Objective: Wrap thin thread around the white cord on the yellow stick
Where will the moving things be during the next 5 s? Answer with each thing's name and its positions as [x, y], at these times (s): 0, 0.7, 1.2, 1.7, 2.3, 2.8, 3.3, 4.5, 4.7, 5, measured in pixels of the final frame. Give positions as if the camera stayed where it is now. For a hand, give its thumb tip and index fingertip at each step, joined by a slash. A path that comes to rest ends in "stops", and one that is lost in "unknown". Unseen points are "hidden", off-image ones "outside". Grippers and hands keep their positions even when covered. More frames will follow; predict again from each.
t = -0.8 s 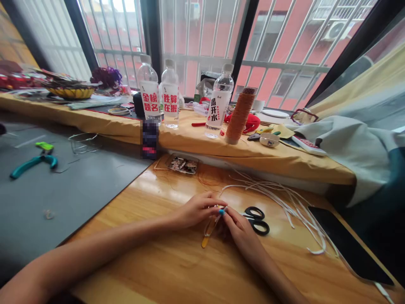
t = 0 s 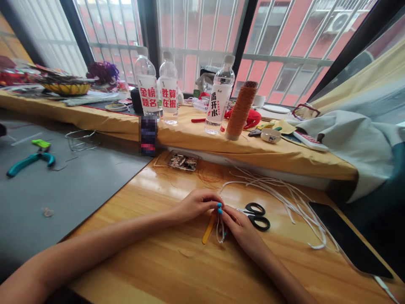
looped white cord: [220, 225] [226, 213] [227, 215] [220, 210] [226, 210] [222, 210] [222, 209] [224, 207] [221, 209] [218, 209]
left hand: [219, 204]/[222, 205] [222, 211]/[222, 214] [218, 201]/[221, 201] [218, 205]/[222, 205] [219, 206]/[222, 205] [216, 213]/[222, 207] [216, 211]/[216, 211] [218, 206]/[221, 205] [220, 208]/[221, 208] [218, 202]/[220, 204]
right hand: [220, 211]/[217, 220] [227, 203]/[222, 204] [223, 204]/[217, 204] [217, 217]/[211, 220] [228, 204]/[223, 208] [223, 211]/[216, 210] [220, 215]/[217, 222] [226, 207]/[220, 207] [222, 211]/[217, 214] [220, 214]/[213, 213]

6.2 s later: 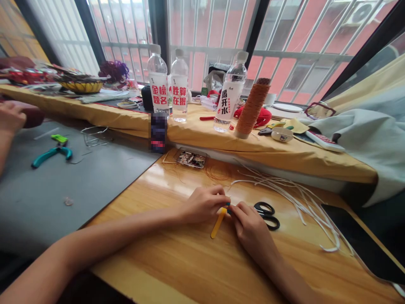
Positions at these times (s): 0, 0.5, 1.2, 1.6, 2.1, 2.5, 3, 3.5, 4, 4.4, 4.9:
thin orange thread: hidden hidden hidden hidden hidden [234, 221] [234, 234] [234, 234] [231, 230] [228, 229] [224, 198]
left hand: [226, 203]/[230, 205] [228, 206]/[234, 207] [229, 198]/[229, 191] [233, 211]/[233, 203] [230, 211]/[233, 204] [229, 202]/[233, 200] [224, 208]/[227, 210] [224, 209]/[226, 212] [224, 208]/[223, 209] [223, 206]/[225, 208] [220, 193]/[221, 194]
right hand: [232, 213]/[226, 213] [238, 209]/[232, 204] [236, 207]/[229, 205] [235, 208]/[228, 209] [234, 207]/[228, 209] [236, 205]/[229, 203] [229, 214]/[223, 218] [229, 215]/[222, 217] [229, 213]/[222, 214] [230, 212]/[223, 215] [231, 211]/[228, 221]

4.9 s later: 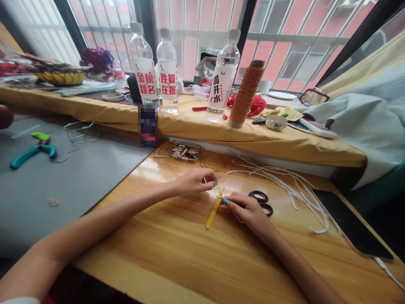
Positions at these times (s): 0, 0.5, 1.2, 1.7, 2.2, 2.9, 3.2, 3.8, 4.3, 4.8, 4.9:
looped white cord: [223, 199] [225, 197] [233, 207] [232, 203] [234, 207] [223, 197] [227, 202] [227, 201] [228, 203] stops
left hand: [214, 184]/[216, 185] [215, 189]/[214, 193] [210, 192]/[210, 198] [224, 187]/[230, 183] [221, 203]/[226, 198] [213, 193]/[214, 196] [219, 189]/[220, 193] [220, 190]/[223, 189] [221, 195]/[226, 189] [226, 201]/[225, 192] [224, 199]/[225, 198]
right hand: [226, 201]/[223, 210] [225, 200]/[220, 204] [226, 198]/[220, 200] [229, 194]/[220, 192] [228, 199]/[232, 212] [227, 198]/[224, 212] [225, 198]/[219, 202] [226, 196]/[219, 200] [226, 197]/[222, 206] [233, 189]/[224, 193] [229, 192]/[222, 199]

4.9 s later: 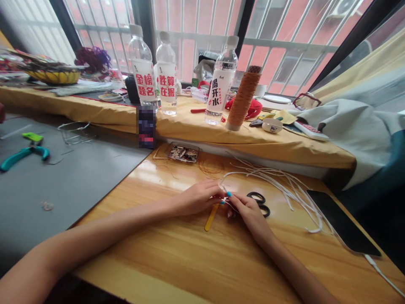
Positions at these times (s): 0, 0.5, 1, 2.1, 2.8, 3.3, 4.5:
looped white cord: [228, 202] [229, 206] [229, 207] [228, 207] [220, 198] [221, 196] [225, 204]
left hand: [223, 201]/[223, 199] [222, 198]/[223, 198] [221, 195]/[221, 196] [217, 193]/[223, 187] [215, 190]/[219, 192] [216, 190]/[223, 188] [216, 190]/[228, 185]
right hand: [227, 194]/[221, 201] [227, 197]/[220, 187] [226, 198]/[217, 194] [226, 199]/[216, 196] [221, 204]/[216, 202] [224, 199]/[217, 197] [226, 199]/[227, 212]

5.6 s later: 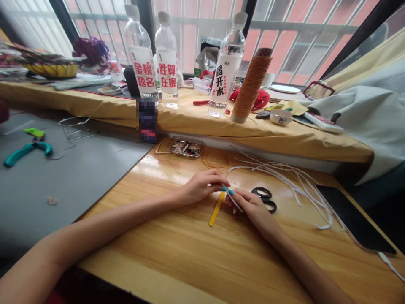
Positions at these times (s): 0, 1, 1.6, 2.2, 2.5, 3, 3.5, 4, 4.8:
looped white cord: [233, 198] [227, 191] [227, 193] [228, 190] stops
right hand: [230, 191]/[229, 205] [231, 195]/[222, 194] [229, 196]/[222, 198] [231, 192]/[231, 204] [231, 194]/[226, 201] [231, 191]/[228, 200] [231, 192]/[223, 196] [230, 194]/[221, 193] [230, 192]/[225, 198]

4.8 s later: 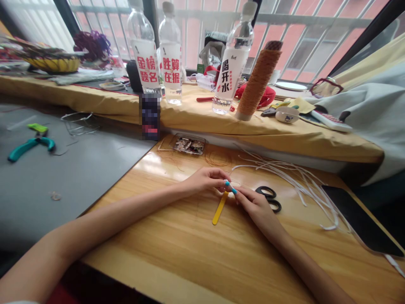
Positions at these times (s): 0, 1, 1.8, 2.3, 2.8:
left hand: [230, 183]/[231, 183] [228, 177]/[224, 178] [228, 181]/[223, 183] [229, 183]/[226, 184] [226, 192]/[235, 189]
right hand: [234, 191]/[229, 197] [239, 186]/[236, 193] [235, 192]/[227, 189] [229, 194]/[224, 198] [233, 195]/[231, 204]

